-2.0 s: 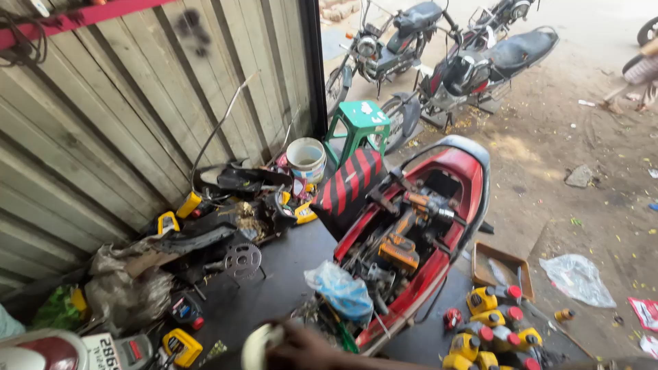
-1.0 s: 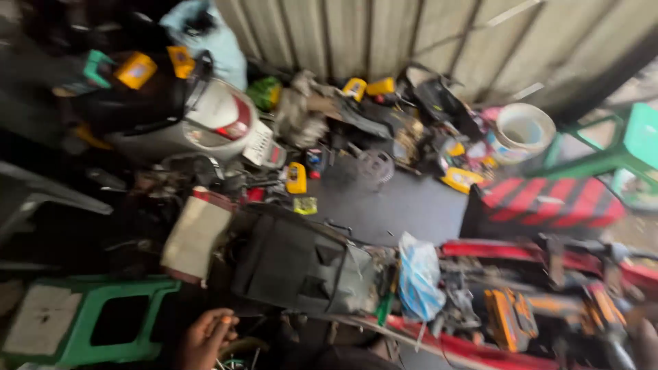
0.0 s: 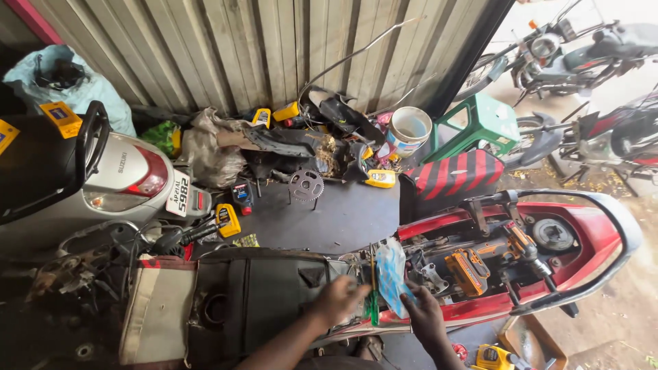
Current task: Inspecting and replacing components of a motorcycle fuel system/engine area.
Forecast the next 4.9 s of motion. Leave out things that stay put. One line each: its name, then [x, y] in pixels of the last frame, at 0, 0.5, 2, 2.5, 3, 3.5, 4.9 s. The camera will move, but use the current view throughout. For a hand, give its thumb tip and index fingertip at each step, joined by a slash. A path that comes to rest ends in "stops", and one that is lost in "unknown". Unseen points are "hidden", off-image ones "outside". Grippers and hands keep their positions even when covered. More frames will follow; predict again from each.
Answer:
clear plastic bag with blue print: [392, 275] [407, 275] [365, 274] [371, 275] [376, 281] [364, 284] [337, 304]
round silver fuel tank cap: hidden hidden [370, 327] [372, 322] [373, 318] [394, 301] [325, 322]
left hand: [367, 289]/[357, 287] [411, 259]/[412, 263] [347, 225]/[349, 235] [384, 245]/[368, 258] [313, 300]/[334, 268] [322, 315]/[333, 311] [286, 305]/[281, 324]
right hand: [403, 294]/[407, 291] [441, 293]/[433, 288] [402, 327]/[415, 314] [409, 310]/[399, 304] [396, 309]/[386, 296] [419, 304]/[410, 298] [342, 324]/[340, 306]

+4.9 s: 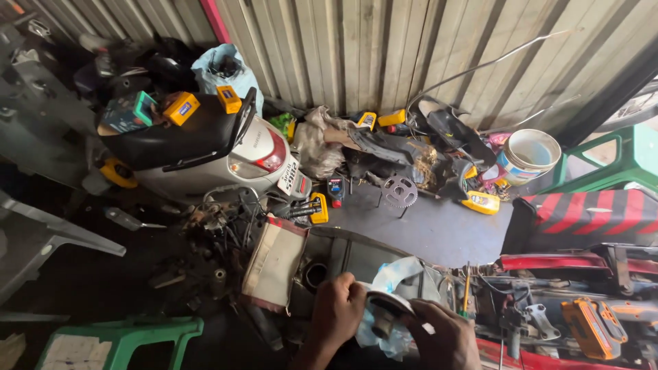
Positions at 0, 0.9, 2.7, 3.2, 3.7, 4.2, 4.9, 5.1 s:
clear plastic bag with blue print: [391, 303] [399, 294] [208, 306] [330, 334] [363, 330] [355, 329] [351, 330] [350, 332]
round silver fuel tank cap: [387, 311] [400, 309] hidden [366, 253] [329, 262] [350, 243] [342, 247] [345, 244]
left hand: [357, 281]/[347, 296] [376, 292]/[376, 304] [215, 296]/[224, 278] [331, 303]/[315, 276] [365, 314]/[366, 299] [354, 311]/[353, 285] [354, 311]/[359, 293] [353, 310]/[358, 293]

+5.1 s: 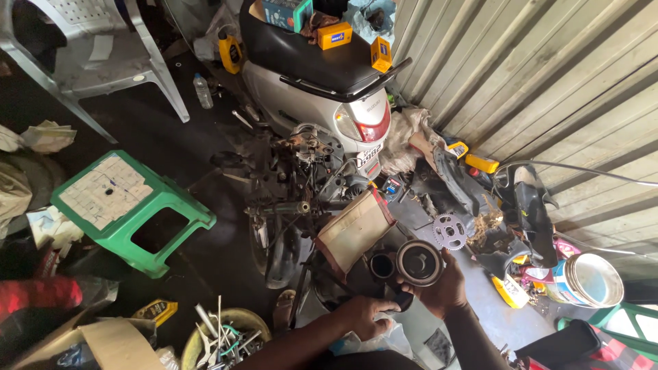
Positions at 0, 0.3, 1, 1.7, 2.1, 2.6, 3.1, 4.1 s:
clear plastic bag with blue print: [376, 342] [372, 341] [364, 321] [381, 314] [431, 365] outside outside outside
round silver fuel tank cap: [418, 263] [416, 264] [400, 267] [399, 250] [458, 308] [422, 316] outside outside
left hand: [388, 324]/[397, 310] [388, 323]/[397, 308] [380, 284]/[385, 271] [382, 285]/[397, 294] [435, 291]/[446, 306] [421, 286]/[435, 294] [459, 361]/[463, 365] [425, 344]/[434, 345]
right hand: [442, 248]/[408, 241] [439, 246]/[404, 246] [413, 262]/[398, 264] [432, 357]/[443, 313] outside outside outside outside

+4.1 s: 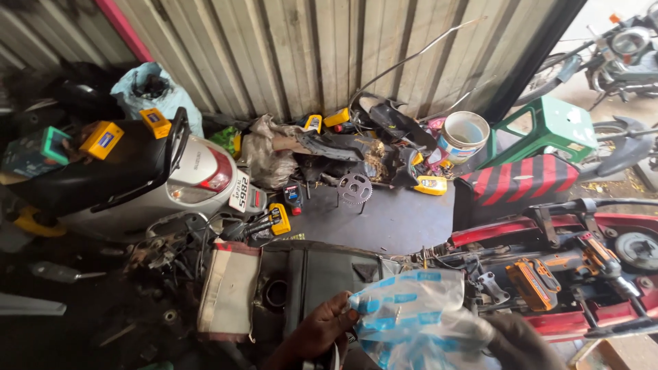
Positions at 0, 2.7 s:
clear plastic bag with blue print: [416, 321] [405, 328]

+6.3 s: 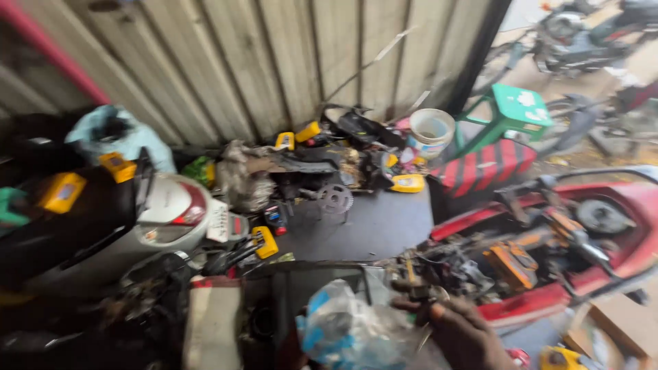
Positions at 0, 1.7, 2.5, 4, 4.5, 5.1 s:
round silver fuel tank cap: hidden [290, 354] [278, 360] [275, 360] outside outside
small keys on a ring: [424, 331] hidden [322, 347] [318, 351] [326, 360] hidden
right hand: [436, 307]/[414, 291] [408, 340]/[397, 335] [336, 347]/[338, 333] [335, 354]/[340, 337] [326, 366]/[327, 346] [347, 350]/[344, 339]

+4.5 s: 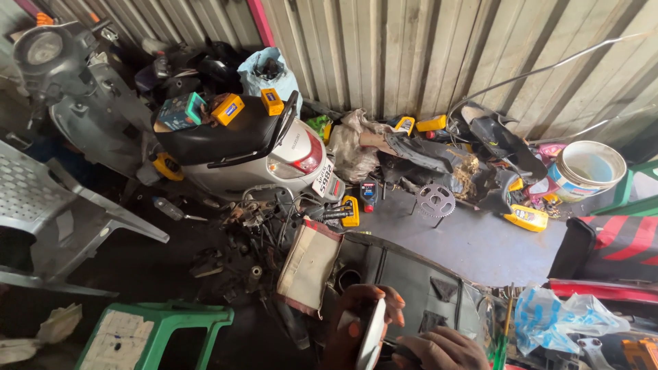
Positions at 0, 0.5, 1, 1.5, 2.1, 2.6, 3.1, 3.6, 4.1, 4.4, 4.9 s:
round silver fuel tank cap: [369, 335] [393, 358] [420, 339] [431, 325] [450, 315] [435, 288] [364, 257] [362, 262] [364, 267] [369, 266] [371, 271]
small keys on a ring: [399, 348] hidden hidden hidden hidden hidden hidden [366, 259] [369, 260] [375, 257] [382, 267]
left hand: [348, 327]/[378, 293] [407, 358]/[417, 334] [426, 349]/[410, 324] [413, 296]/[425, 300] [414, 288]/[431, 296] [403, 299]/[416, 285] [358, 266]/[364, 274] [360, 261]/[363, 274] [368, 271]/[348, 269] [365, 281]/[354, 271] [363, 283]/[351, 270]
right hand: [396, 353]/[405, 337] [413, 350]/[413, 338] [426, 346]/[427, 315] [448, 344]/[449, 309] [475, 324]/[459, 312] [440, 322]/[443, 300] [371, 266]/[374, 258] [361, 260]/[365, 249] [368, 272]/[360, 248] [372, 268]/[370, 253] [383, 281]/[372, 258]

